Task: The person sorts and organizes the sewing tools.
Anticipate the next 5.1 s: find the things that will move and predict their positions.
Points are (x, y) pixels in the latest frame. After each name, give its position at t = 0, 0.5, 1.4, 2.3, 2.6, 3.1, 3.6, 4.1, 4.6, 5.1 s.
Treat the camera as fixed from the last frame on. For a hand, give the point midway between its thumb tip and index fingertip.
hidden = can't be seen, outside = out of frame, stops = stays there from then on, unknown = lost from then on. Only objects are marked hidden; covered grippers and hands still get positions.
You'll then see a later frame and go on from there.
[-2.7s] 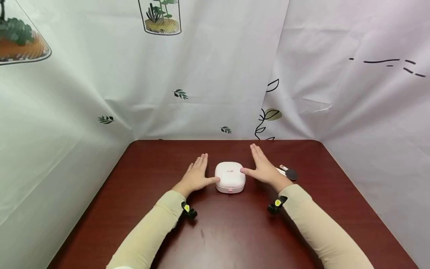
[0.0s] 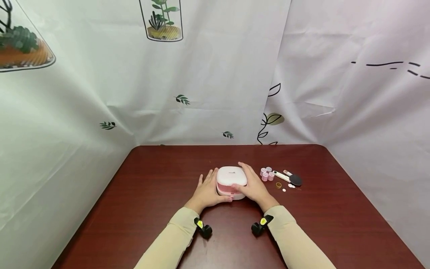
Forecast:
pale pink sewing box with hinged lid: (232, 182) (232, 182) (232, 180) (232, 177) (232, 175) (232, 172) stops
pink insert tray: (227, 189) (227, 189) (227, 189) (227, 189) (227, 189) (227, 189) (227, 189) (227, 189) (230, 181) (232, 182)
right hand: (232, 176) (231, 167) (233, 158) (236, 148) (237, 145) (240, 140) (237, 143) (245, 139) (230, 170) (229, 182)

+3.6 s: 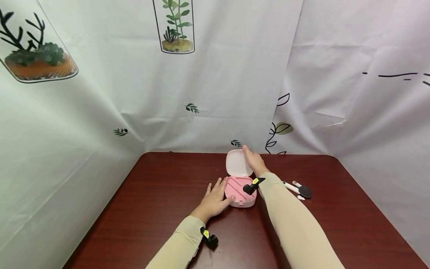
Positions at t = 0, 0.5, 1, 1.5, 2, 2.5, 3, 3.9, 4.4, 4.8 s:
pink insert tray: (239, 189) (239, 189) (239, 189) (241, 190) (244, 187) (257, 181) (283, 170) (322, 181) (326, 191) (326, 191)
right hand: (245, 151) (253, 148) (238, 178) (237, 190) (239, 186) (254, 181) (285, 170) (324, 180) (327, 191) (328, 191)

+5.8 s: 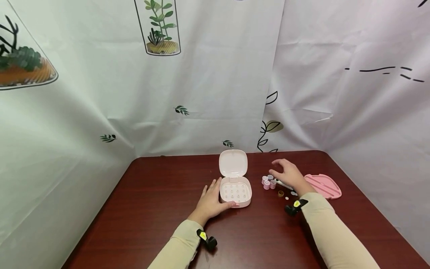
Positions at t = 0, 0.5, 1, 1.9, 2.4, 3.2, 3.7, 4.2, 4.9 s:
pink thread spool: (265, 179) (265, 179) (265, 180) (256, 174) (248, 174) (234, 185) (233, 188) stops
right hand: (271, 168) (261, 177) (262, 181) (252, 175) (244, 176) (230, 188) (229, 192) (228, 190) (253, 173)

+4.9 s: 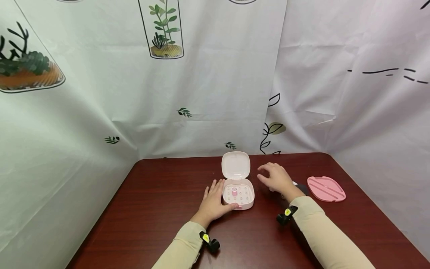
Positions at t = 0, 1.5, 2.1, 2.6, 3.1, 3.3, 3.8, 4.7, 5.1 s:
pink thread spool: hidden (271, 184) (262, 179) (254, 180) (243, 186) (240, 190) (237, 195) stops
right hand: (256, 175) (267, 186) (257, 180) (250, 181) (239, 189) (236, 192) (233, 199) (231, 198) (236, 190)

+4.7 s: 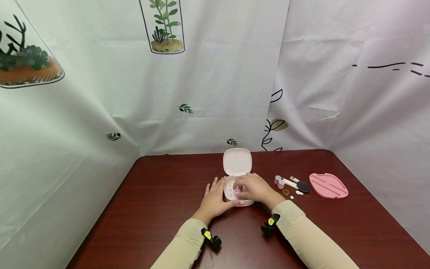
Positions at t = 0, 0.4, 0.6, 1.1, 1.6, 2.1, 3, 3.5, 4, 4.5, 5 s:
gray-purple thread spool: (277, 179) (277, 179) (277, 179) (277, 179) (278, 179) (274, 175) (250, 179) (245, 184) (242, 186) stops
right hand: (233, 195) (238, 187) (247, 179) (272, 175) (276, 179) (271, 175) (245, 180) (240, 185) (238, 188) (238, 188) (244, 182)

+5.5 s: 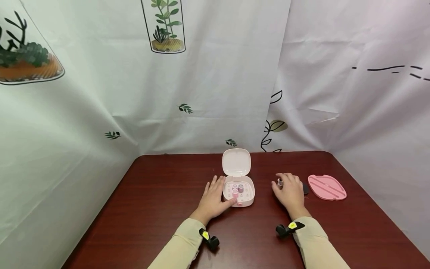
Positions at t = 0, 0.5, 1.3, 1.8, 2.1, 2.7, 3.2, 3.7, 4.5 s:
light pink thread spool: (280, 185) (281, 183) (273, 181) (259, 181) (252, 183) (243, 192) stops
right hand: (274, 180) (280, 183) (271, 180) (257, 181) (250, 184) (240, 194) (239, 194) (238, 193) (302, 174)

